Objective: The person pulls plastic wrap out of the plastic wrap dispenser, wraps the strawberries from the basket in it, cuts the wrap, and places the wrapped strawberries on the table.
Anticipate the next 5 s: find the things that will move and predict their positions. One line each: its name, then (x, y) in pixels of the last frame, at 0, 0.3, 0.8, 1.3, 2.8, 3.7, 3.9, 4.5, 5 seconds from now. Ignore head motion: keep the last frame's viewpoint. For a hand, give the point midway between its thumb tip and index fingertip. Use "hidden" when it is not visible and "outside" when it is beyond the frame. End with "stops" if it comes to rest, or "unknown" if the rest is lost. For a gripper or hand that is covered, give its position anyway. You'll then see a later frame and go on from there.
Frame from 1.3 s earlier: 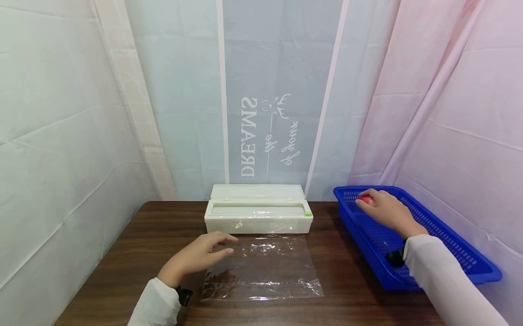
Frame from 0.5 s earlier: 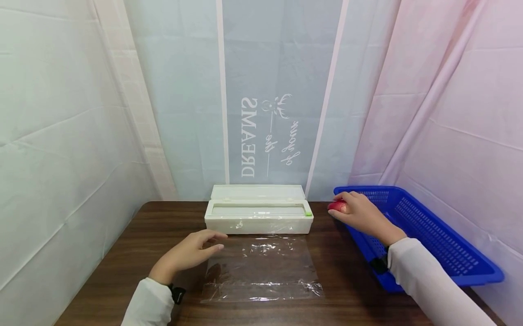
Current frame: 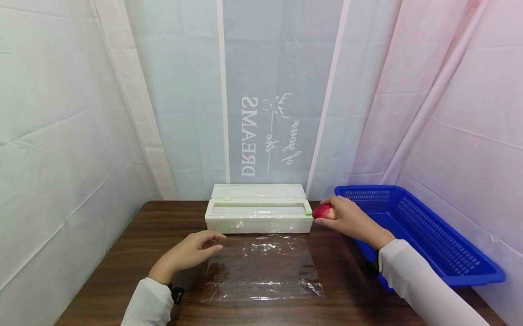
red strawberry: (325, 213) (319, 218) (309, 225) (299, 236) (272, 249) (266, 264) (266, 267) (266, 278) (265, 281)
left hand: (226, 246) (228, 247) (233, 248) (241, 251) (268, 252) (264, 266) (264, 272) (262, 282) (262, 285)
right hand: (324, 215) (317, 221) (306, 229) (296, 241) (272, 254) (271, 266) (270, 272) (270, 282) (269, 283)

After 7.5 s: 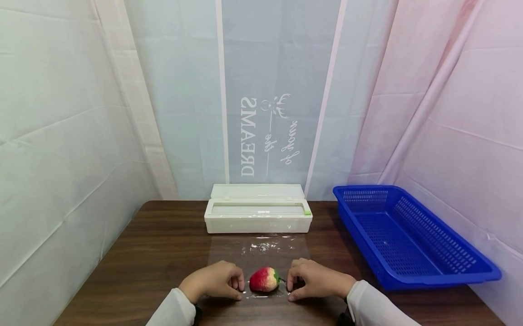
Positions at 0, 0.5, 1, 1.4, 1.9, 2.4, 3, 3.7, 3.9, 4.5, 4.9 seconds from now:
red strawberry: (265, 280) (265, 280) (265, 280) (265, 280) (263, 275) (263, 274) (263, 268) stops
clear plastic wrap sheet: (262, 263) (262, 263) (263, 260) (261, 259) (261, 257) (261, 256) (261, 252) stops
left hand: (242, 299) (243, 302) (246, 290) (251, 282) (251, 279) (250, 273) (251, 268) (245, 268) (243, 268) (256, 263) (262, 269)
right hand: (295, 299) (294, 300) (294, 297) (290, 286) (284, 279) (283, 270) (282, 264) (288, 264) (288, 265) (276, 257) (268, 272)

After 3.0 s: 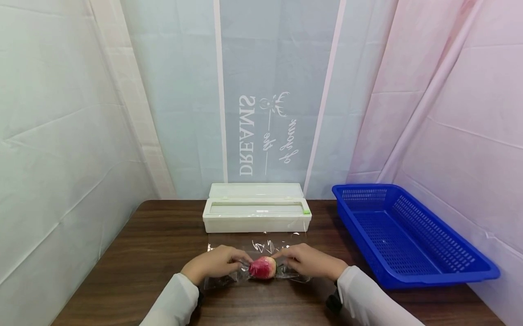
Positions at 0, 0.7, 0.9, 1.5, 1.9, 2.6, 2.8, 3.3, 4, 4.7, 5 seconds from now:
red strawberry: (262, 268) (263, 268) (263, 268) (261, 267) (261, 267) (261, 260) (261, 258) (260, 254) (261, 252) (262, 246) (261, 245)
clear plastic wrap sheet: (260, 253) (260, 252) (260, 252) (260, 251) (260, 250) (259, 247) (260, 246) stops
left hand: (249, 268) (244, 268) (241, 268) (255, 263) (261, 269) (259, 261) (257, 260) (254, 251) (265, 253) (265, 244) (265, 241)
right hand: (281, 264) (287, 264) (287, 265) (275, 256) (267, 272) (266, 263) (267, 259) (266, 254) (266, 251) (277, 244) (270, 248)

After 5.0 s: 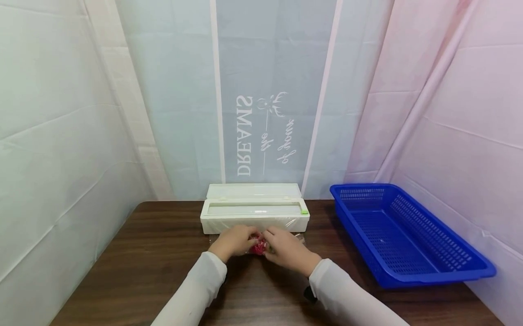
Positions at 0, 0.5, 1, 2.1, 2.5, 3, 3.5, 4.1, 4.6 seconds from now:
left hand: (263, 241) (262, 239) (262, 237) (256, 238) (254, 239) (231, 231) (207, 211) stops
right hand: (268, 248) (265, 249) (264, 245) (262, 239) (260, 236) (261, 235) (261, 236) (260, 237) (262, 232)

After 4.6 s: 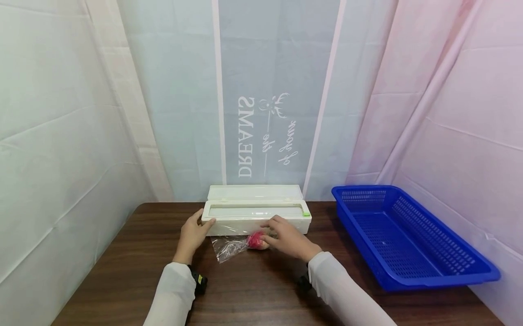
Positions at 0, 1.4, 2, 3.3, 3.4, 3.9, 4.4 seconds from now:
green slide cutter tab: (306, 215) (307, 213) (304, 214) (298, 214) (296, 214) (292, 214) (292, 213)
right hand: (264, 234) (305, 217) (305, 219) (302, 219) (301, 219) (299, 218) (295, 214)

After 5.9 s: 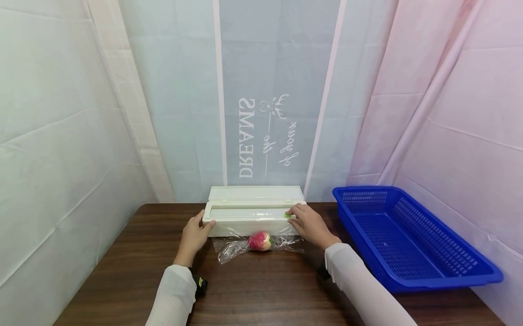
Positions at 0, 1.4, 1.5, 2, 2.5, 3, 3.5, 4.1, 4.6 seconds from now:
green slide cutter tab: (288, 215) (279, 215) (278, 215) (278, 214) (278, 215) (278, 215) (276, 215) (271, 215) (269, 215)
right hand: (291, 220) (287, 219) (287, 219) (281, 218) (279, 220) (279, 220) (277, 220) stops

